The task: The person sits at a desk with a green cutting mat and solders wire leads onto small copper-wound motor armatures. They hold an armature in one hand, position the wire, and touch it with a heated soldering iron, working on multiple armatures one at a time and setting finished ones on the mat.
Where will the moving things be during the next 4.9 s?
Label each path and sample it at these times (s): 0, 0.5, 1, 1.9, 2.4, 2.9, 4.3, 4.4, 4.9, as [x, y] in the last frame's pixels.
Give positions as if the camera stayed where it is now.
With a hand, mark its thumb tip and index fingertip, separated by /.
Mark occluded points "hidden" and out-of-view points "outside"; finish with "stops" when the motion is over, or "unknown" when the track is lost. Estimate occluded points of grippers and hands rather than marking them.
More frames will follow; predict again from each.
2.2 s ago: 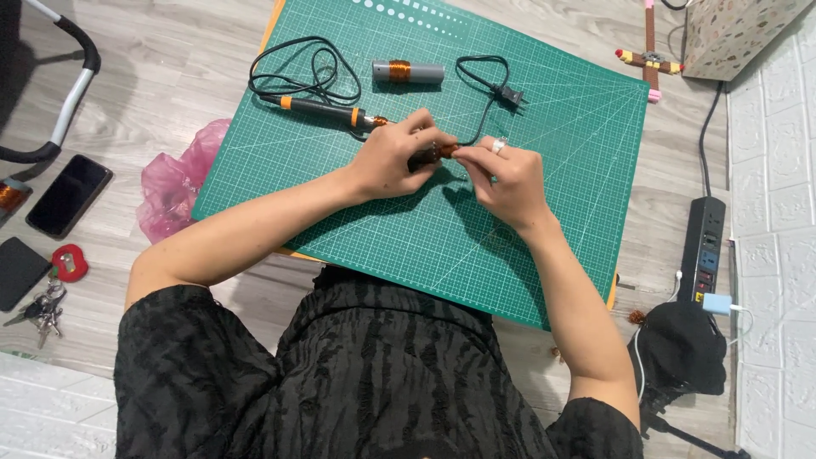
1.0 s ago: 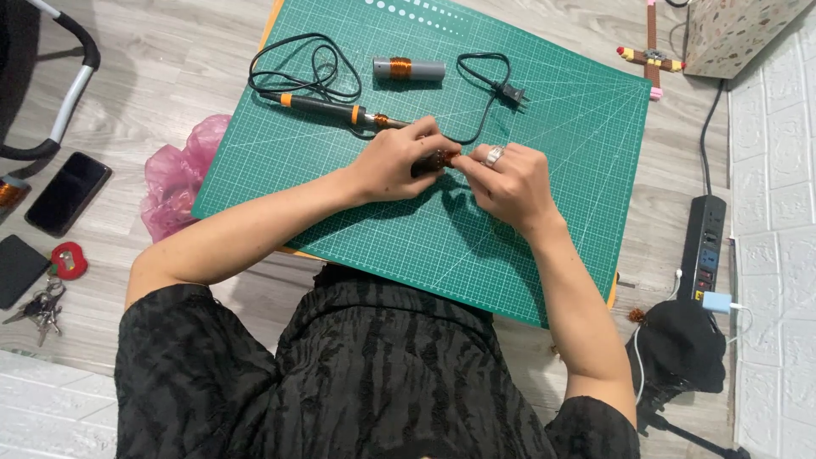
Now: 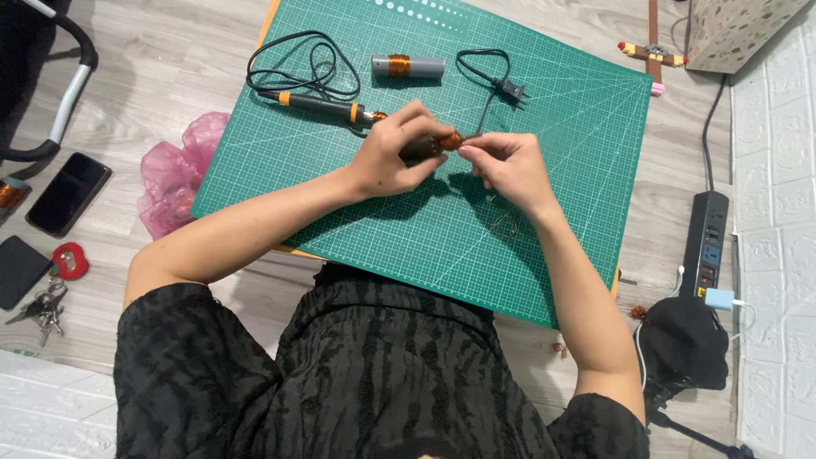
dark-handled tool with copper coil: [431, 147] [433, 149] [438, 161] [431, 141] [434, 158] [436, 156] [431, 145] [434, 149] [438, 169]
left hand: [448, 157]/[453, 136] [438, 156]/[449, 137] [442, 172]/[452, 152] [445, 147]/[455, 125] [438, 164]/[450, 150] [441, 166]/[450, 148] [438, 157]/[448, 136] [438, 159]/[448, 141] [438, 171]/[467, 159]
right hand: [466, 152]/[461, 147] [465, 151]/[459, 151] [469, 143]/[468, 146] [461, 157]/[453, 147] [469, 147]/[467, 155] [470, 146]/[476, 155] [471, 147]/[467, 153] [469, 146]/[469, 154] [474, 140]/[479, 147]

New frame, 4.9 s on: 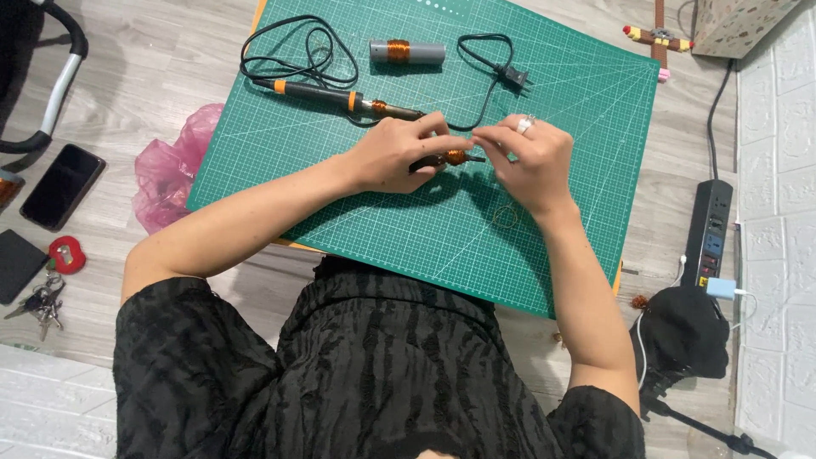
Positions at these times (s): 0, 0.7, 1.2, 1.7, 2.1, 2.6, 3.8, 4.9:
dark-handled tool with copper coil: [437, 159] [433, 137] [430, 135] [433, 140] [435, 143] [442, 163] [433, 148] [438, 155]
left hand: [437, 161]/[467, 148] [445, 145]/[465, 124] [440, 139]/[468, 113] [438, 146]/[467, 128] [441, 147]/[465, 130] [442, 162]/[475, 144] [448, 150]/[475, 136] [444, 156]/[471, 150]
right hand: [475, 129]/[480, 137] [481, 143]/[471, 145] [482, 139]/[467, 141] [491, 135]/[476, 141] [491, 143]/[470, 149] [499, 127]/[483, 135] [481, 148]/[471, 155] [486, 147]/[477, 154]

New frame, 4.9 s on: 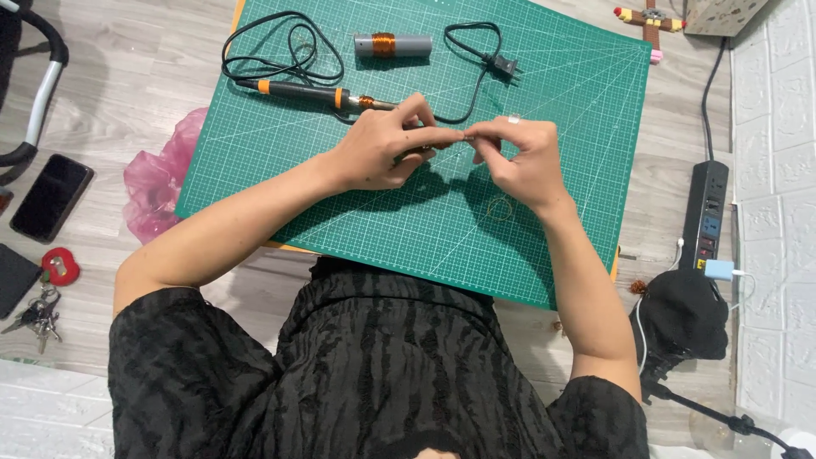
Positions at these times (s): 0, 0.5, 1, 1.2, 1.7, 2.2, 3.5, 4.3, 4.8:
dark-handled tool with copper coil: [425, 147] [424, 134] [424, 129] [426, 132] [428, 141] [420, 122] [431, 141] stops
left hand: [432, 147]/[458, 140] [428, 133]/[458, 125] [423, 134]/[462, 119] [422, 141]/[462, 127] [428, 144]/[467, 146] [428, 134]/[465, 110] [438, 135]/[456, 135] [449, 160]/[441, 131] [441, 156]/[440, 125]
right hand: [474, 136]/[465, 144] [473, 132]/[467, 128] [471, 133]/[466, 132] [477, 122]/[471, 131] [479, 141]/[474, 141] [469, 120]/[467, 118] [478, 137]/[478, 123] [476, 136]/[482, 127] [474, 136]/[482, 130]

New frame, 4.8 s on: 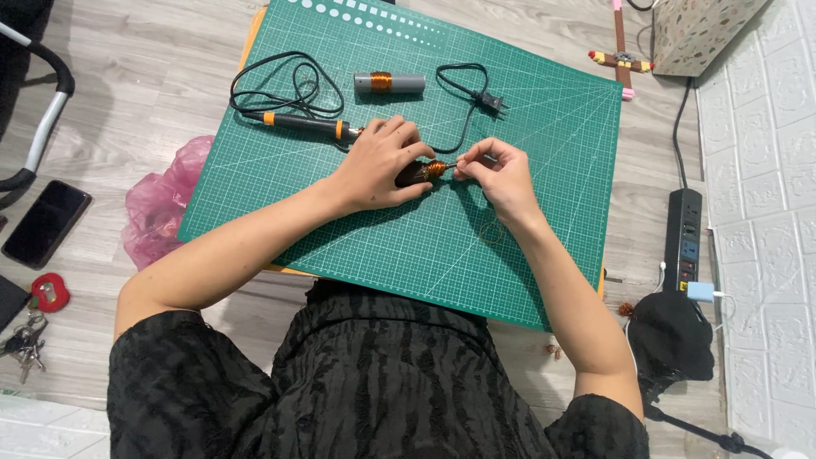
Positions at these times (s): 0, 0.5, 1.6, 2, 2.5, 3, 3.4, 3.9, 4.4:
dark-handled tool with copper coil: [420, 172] [421, 174] [421, 179] [421, 178] [421, 178] [422, 177] [424, 177] [420, 169] [402, 106]
left hand: [430, 183]/[429, 156] [428, 185]/[427, 162] [418, 191]/[430, 160] [417, 194]/[432, 157] [414, 195]/[433, 156] [416, 193]/[435, 155] [417, 192]/[437, 154] [414, 181]/[440, 136] [395, 113]/[408, 67]
right hand: [460, 166]/[467, 160] [463, 168]/[463, 162] [480, 159]/[471, 158] [483, 162]/[469, 159] [485, 170]/[466, 161] [486, 169]/[466, 162] [485, 170]/[466, 163] [493, 162]/[487, 130] [490, 164]/[487, 129]

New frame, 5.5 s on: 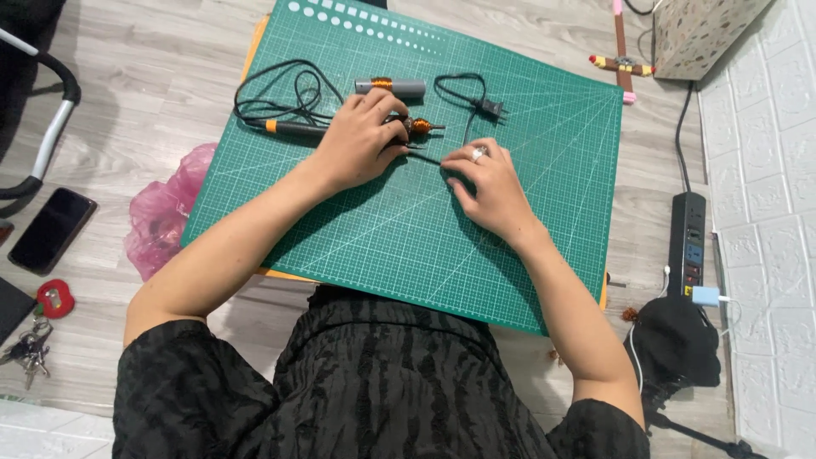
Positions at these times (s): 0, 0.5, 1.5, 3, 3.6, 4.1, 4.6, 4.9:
left hand: [405, 147]/[398, 139] [406, 146]/[402, 139] [410, 156]/[411, 145] [412, 168]/[413, 158] [411, 167]/[412, 157] [408, 167]/[418, 154] [405, 171]/[415, 161] [410, 154]/[409, 154]
right hand: [451, 180]/[443, 168] [441, 180]/[436, 178] [435, 183]/[435, 181] [453, 162]/[447, 161] [452, 163]/[446, 164] [443, 172]/[438, 170] [446, 167]/[445, 165] [445, 181]/[446, 178]

